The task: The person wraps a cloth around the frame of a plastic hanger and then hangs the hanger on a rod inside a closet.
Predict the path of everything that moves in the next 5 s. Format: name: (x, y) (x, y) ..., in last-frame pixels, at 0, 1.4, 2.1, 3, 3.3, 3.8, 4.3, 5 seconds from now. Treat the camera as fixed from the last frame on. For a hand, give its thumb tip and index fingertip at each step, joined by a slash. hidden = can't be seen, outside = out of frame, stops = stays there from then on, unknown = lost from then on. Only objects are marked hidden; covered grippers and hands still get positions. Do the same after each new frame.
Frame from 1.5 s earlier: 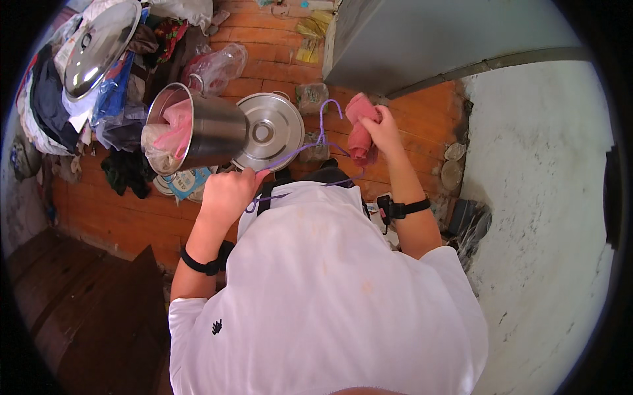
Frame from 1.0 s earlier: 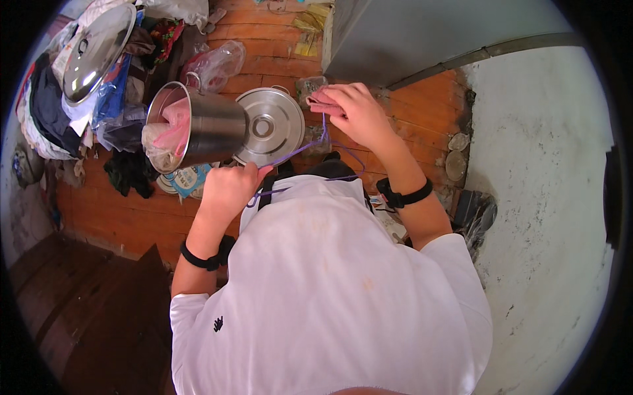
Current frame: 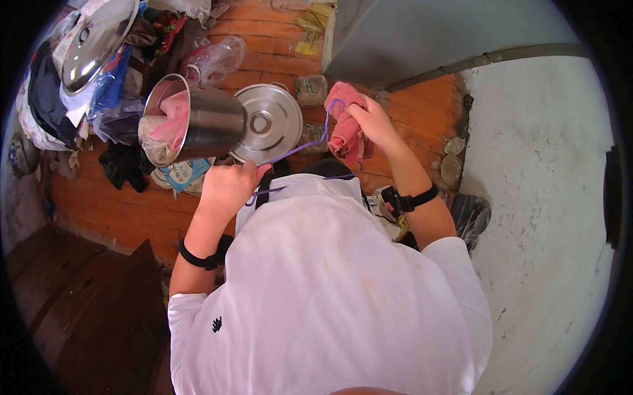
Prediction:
purple plastic hanger: (320, 142) (328, 144) (328, 136) (308, 148) (332, 139) (329, 138) (332, 136) (334, 142)
pink cloth: (345, 123) (352, 151) (357, 145) (318, 124) (353, 101) (353, 145) (350, 131) (353, 137)
left hand: (267, 168)/(244, 179) (279, 168)/(254, 178) (274, 167)/(250, 182) (277, 166)/(253, 177) (279, 167)/(254, 176) (275, 164)/(251, 175) (280, 166)/(256, 174) (281, 171)/(257, 180)
right hand: (349, 105)/(345, 99) (345, 140)/(351, 133) (359, 127)/(366, 126) (328, 145)/(314, 133) (355, 101)/(351, 83) (353, 131)/(354, 126) (354, 110)/(361, 111) (354, 114)/(368, 114)

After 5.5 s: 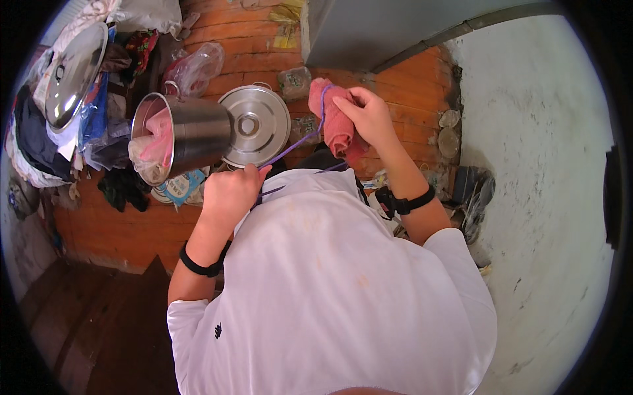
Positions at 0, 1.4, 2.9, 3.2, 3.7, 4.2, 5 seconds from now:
purple plastic hanger: (316, 132) (308, 130) (277, 85) (277, 87) (294, 82) (272, 80) (289, 74)
pink cloth: (335, 120) (336, 143) (326, 107) (328, 114) (306, 113) (346, 99) (333, 99)
left hand: (268, 171)/(245, 184) (253, 166)/(234, 183) (225, 146)/(210, 169) (224, 146)/(209, 169) (242, 146)/(223, 169) (220, 149)/(201, 175) (208, 132)/(192, 154)
right hand: (336, 105)/(342, 100) (334, 130)/(329, 118) (326, 98)/(332, 89) (328, 99)/(335, 87) (307, 91)/(314, 87) (349, 86)/(359, 80) (340, 116)/(331, 104)

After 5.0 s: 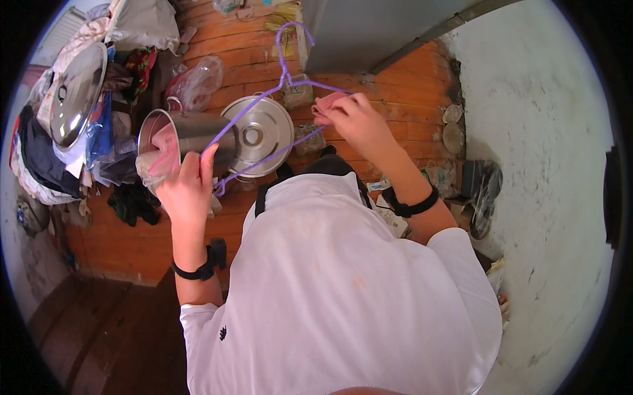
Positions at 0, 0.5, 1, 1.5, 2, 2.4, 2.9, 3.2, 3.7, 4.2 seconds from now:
purple plastic hanger: (283, 85) (270, 76) (311, 66) (278, 72) (334, 47) (292, 78) (296, 86) (285, 100) (303, 81) (285, 51)
pink cloth: (329, 105) (316, 105) (260, 133) (323, 102) (291, 125) (302, 107) (306, 100) (342, 85) (300, 94) (296, 93)
left hand: (210, 145)/(197, 167) (205, 137)/(192, 156) (243, 113)/(221, 138) (202, 131)/(188, 152) (277, 90)/(252, 115) (248, 109)/(240, 94) (264, 143)/(270, 130) (240, 161)/(249, 151) (252, 154)/(263, 142) (248, 156)/(261, 146)
right hand: (338, 121)/(328, 110) (335, 122)/(316, 107) (276, 149)/(260, 136) (340, 113)/(326, 102) (286, 131)/(283, 114) (295, 106)/(301, 92) (302, 83)/(303, 74) (353, 64)/(351, 52) (299, 77)/(308, 69) (290, 78)/(306, 71)

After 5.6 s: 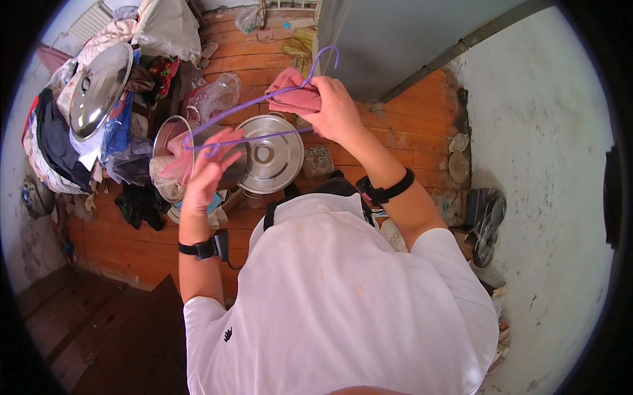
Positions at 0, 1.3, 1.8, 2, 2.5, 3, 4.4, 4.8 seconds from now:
purple plastic hanger: (277, 94) (296, 106) (307, 110) (308, 107) (310, 105) (287, 94) (298, 116) (297, 122)
pink cloth: (296, 97) (302, 103) (352, 83) (323, 94) (312, 107) (366, 106) (333, 101) (337, 99)
left hand: (219, 167)/(233, 130) (256, 165)/(256, 169) (245, 185)/(258, 183) (247, 178)/(253, 188) (257, 171)/(264, 169) (234, 166)/(243, 176) (255, 172)/(254, 162) (252, 180)/(253, 170)
right hand: (299, 112)/(311, 84) (314, 114)/(322, 99) (355, 92)/(369, 88) (336, 106)/(346, 92) (322, 117)/(332, 104) (368, 100)/(366, 93) (345, 87)/(333, 87) (343, 84)/(336, 85)

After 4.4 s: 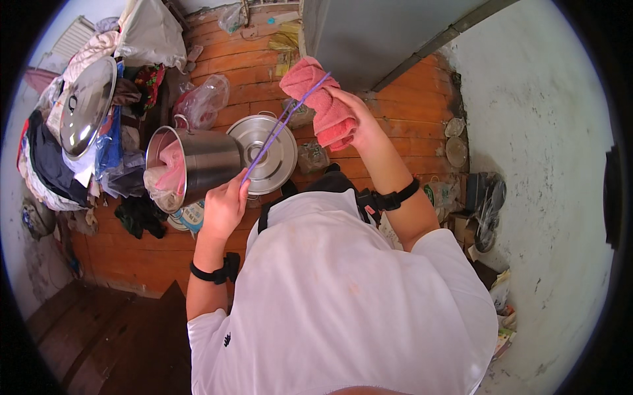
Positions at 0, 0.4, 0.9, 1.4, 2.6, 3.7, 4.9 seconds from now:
purple plastic hanger: (286, 120) (285, 127) (283, 128) (272, 117) (288, 98) (297, 89) (290, 58)
pink cloth: (321, 102) (325, 98) (341, 96) (342, 93) (367, 78) (349, 89) (355, 97)
left hand: (248, 182)/(246, 171) (245, 190)/(246, 180) (229, 207)/(234, 221) (224, 202)/(230, 222) (274, 171)/(275, 186) (317, 167)/(324, 180) (325, 138)/(333, 159)
right hand: (333, 86)/(320, 87) (330, 82)/(324, 83) (347, 82)/(343, 85) (350, 84)/(338, 84) (363, 66)/(344, 70) (355, 77)/(344, 84) (360, 79)/(339, 78)

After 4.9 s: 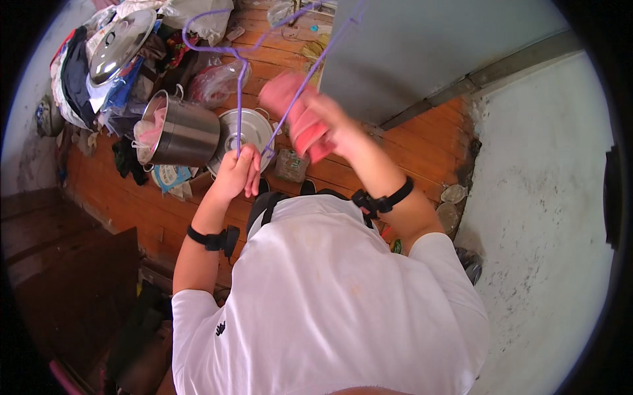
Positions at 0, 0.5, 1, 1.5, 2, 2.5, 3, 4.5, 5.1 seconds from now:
purple plastic hanger: (244, 61) (233, 53) (254, 44) (240, 138) (233, 141) (239, 157) (235, 142) (244, 111) (250, 120)
pink cloth: (299, 114) (277, 128) (296, 127) (303, 115) (332, 100) (340, 93) (338, 107) (313, 110) (334, 112)
left hand: (251, 145)/(256, 167) (248, 132)/(260, 151) (254, 131)/(238, 103) (256, 136)/(251, 151) (239, 133)/(240, 155) (258, 144)/(257, 161) (234, 128)/(242, 151) (258, 115)/(252, 117) (259, 123)/(253, 123)
right hand: (306, 95)/(293, 92) (275, 113)/(268, 116) (304, 132)/(311, 122) (318, 125)/(322, 112) (335, 85)/(337, 87) (348, 77)/(344, 87) (350, 90)/(336, 91) (312, 96)/(306, 94) (343, 96)/(339, 99)

